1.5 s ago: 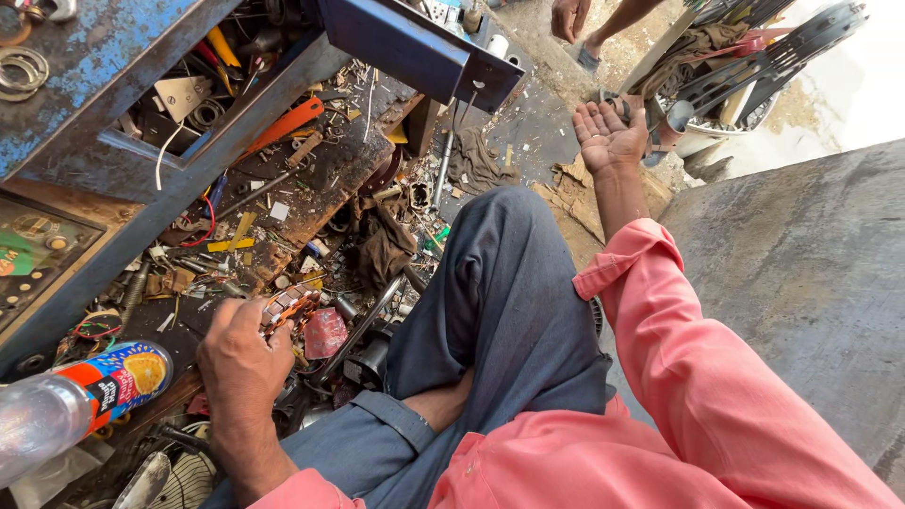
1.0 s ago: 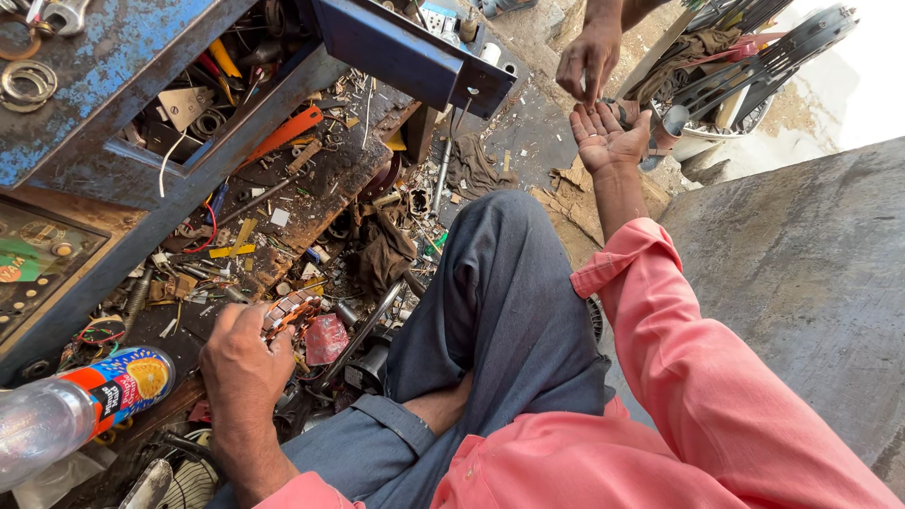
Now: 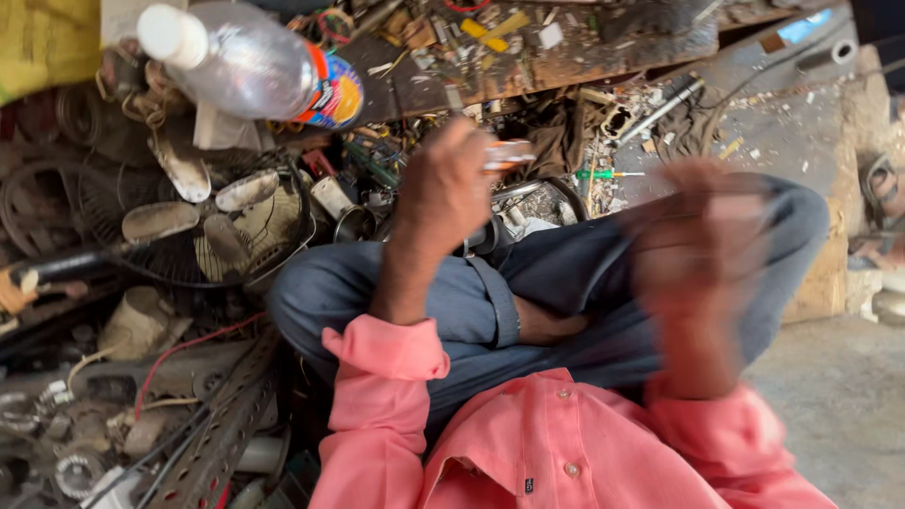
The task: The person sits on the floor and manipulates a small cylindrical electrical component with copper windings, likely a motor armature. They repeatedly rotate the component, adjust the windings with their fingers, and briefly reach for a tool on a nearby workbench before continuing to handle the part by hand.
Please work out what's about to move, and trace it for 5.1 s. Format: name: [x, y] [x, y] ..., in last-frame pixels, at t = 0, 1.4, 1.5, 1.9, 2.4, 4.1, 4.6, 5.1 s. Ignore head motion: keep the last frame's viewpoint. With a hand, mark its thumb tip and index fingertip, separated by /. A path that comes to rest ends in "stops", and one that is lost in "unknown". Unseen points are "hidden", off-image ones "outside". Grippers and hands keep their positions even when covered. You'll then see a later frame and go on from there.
copper-wound motor stator with shaft: [505, 154] [614, 189] [604, 184] [577, 187] [594, 191] [525, 171] stops
left hand: [490, 167]/[482, 155] [606, 194]/[614, 180] [596, 190]/[603, 176] [536, 153]/[549, 140] [573, 208]/[594, 164] [505, 181]/[502, 172] [506, 185]/[502, 175] [499, 179]/[501, 173]
right hand: [720, 207]/[691, 191] [647, 174]/[597, 160] [642, 180]/[590, 164] [641, 173]/[571, 153] [634, 170]/[585, 157] outside outside outside

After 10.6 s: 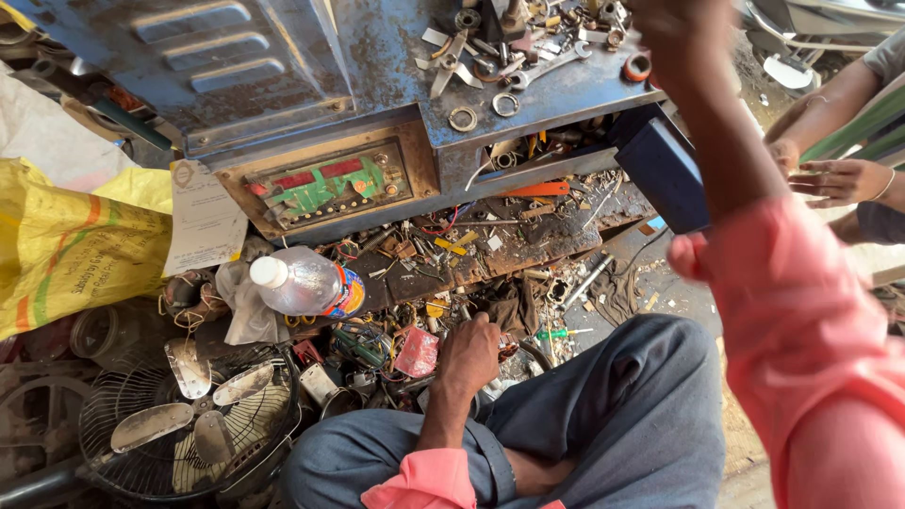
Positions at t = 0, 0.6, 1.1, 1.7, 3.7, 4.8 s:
copper-wound motor stator with shaft: [505, 345] [500, 351] [494, 357] [493, 359] [500, 351] [549, 326]
small metal washer: hidden [824, 231] [824, 215] [824, 193] hidden hidden
left hand: [483, 341]/[486, 341] [479, 350]/[483, 346] [477, 362]/[479, 355] [473, 361]/[475, 355] [477, 350]/[482, 348] [540, 351]/[535, 317]

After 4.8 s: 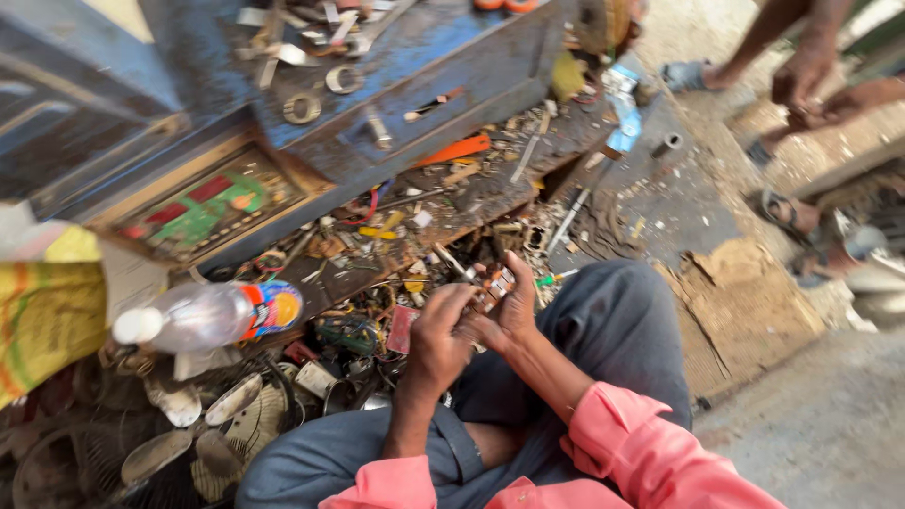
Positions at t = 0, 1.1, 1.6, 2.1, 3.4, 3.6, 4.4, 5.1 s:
copper-wound motor stator with shaft: [491, 290] [485, 273] [472, 283] [478, 279] [501, 276] stops
right hand: [513, 254]/[484, 269] [511, 228]/[493, 262] [496, 252]/[453, 258] [503, 249]/[482, 274] [529, 247]/[494, 250] [526, 251]/[493, 262] [520, 258]/[501, 266] [544, 248]/[479, 249]

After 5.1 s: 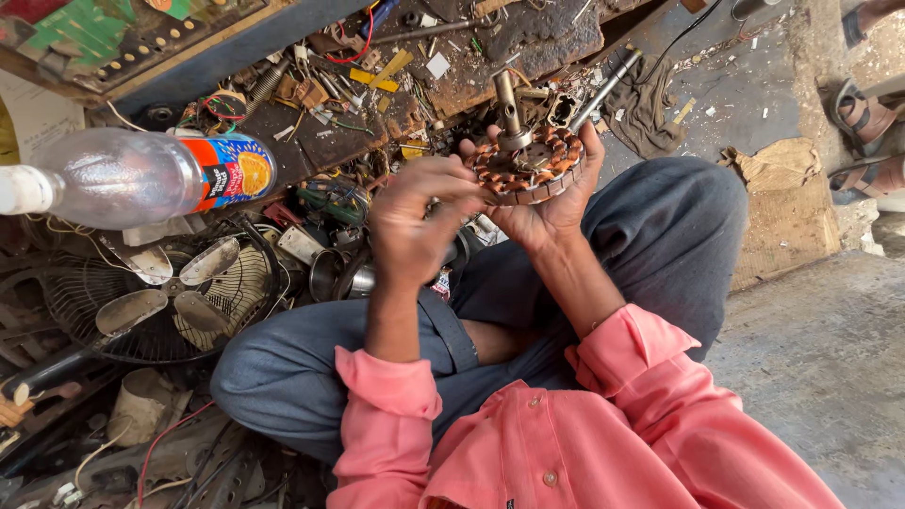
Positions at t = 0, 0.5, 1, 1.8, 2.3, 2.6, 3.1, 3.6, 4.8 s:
small thin metal tool: hidden [456, 219] [423, 202] [479, 218] [450, 210] [469, 211] [473, 216] [474, 211] hidden
left hand: [472, 201]/[459, 189] [522, 205]/[507, 192] [472, 191]/[456, 183] [513, 206]/[500, 192] [516, 201]/[504, 185] [520, 201]/[508, 185] [523, 204]/[511, 188] [520, 198]/[510, 185] [526, 204]/[514, 189]
right hand: [596, 125]/[508, 117] [594, 132]/[518, 123] [588, 130]/[505, 123] [583, 119]/[519, 106] [584, 130]/[525, 126] [584, 124]/[527, 115] [586, 125]/[535, 113] [577, 133]/[534, 124] [597, 122]/[528, 117]

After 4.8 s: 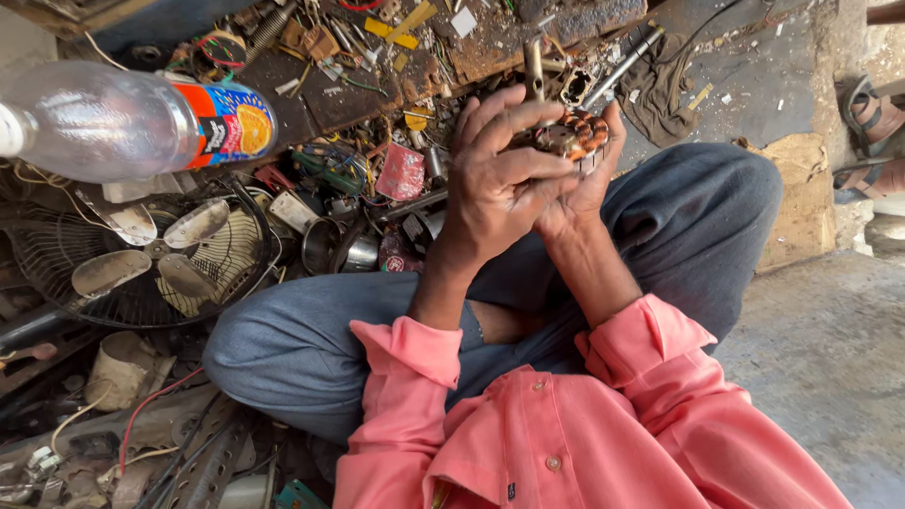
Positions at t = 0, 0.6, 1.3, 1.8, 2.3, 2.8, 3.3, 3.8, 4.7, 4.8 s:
copper-wound motor stator with shaft: [563, 139] [567, 139] [575, 143] [562, 141] [501, 187] [505, 171] [518, 158] [537, 145] [536, 149] [546, 146]
small thin metal tool: hidden hidden hidden [431, 166] hidden hidden hidden hidden [451, 186] [452, 186]
left hand: [548, 183]/[540, 166] [549, 182]/[538, 165] [559, 187]/[552, 170] [499, 149]/[487, 136] [491, 127]/[486, 118] [459, 195]/[448, 185] [516, 184]/[505, 176] [500, 171]/[486, 161] [531, 178]/[514, 170] [531, 177]/[516, 172]
right hand: [627, 100]/[554, 88] [630, 100]/[560, 92] [638, 99]/[575, 82] [637, 110]/[535, 107] [569, 118]/[482, 123] [559, 124]/[475, 123] [570, 127]/[511, 121] [600, 108]/[509, 101] [598, 112]/[510, 114] [600, 105]/[523, 106]

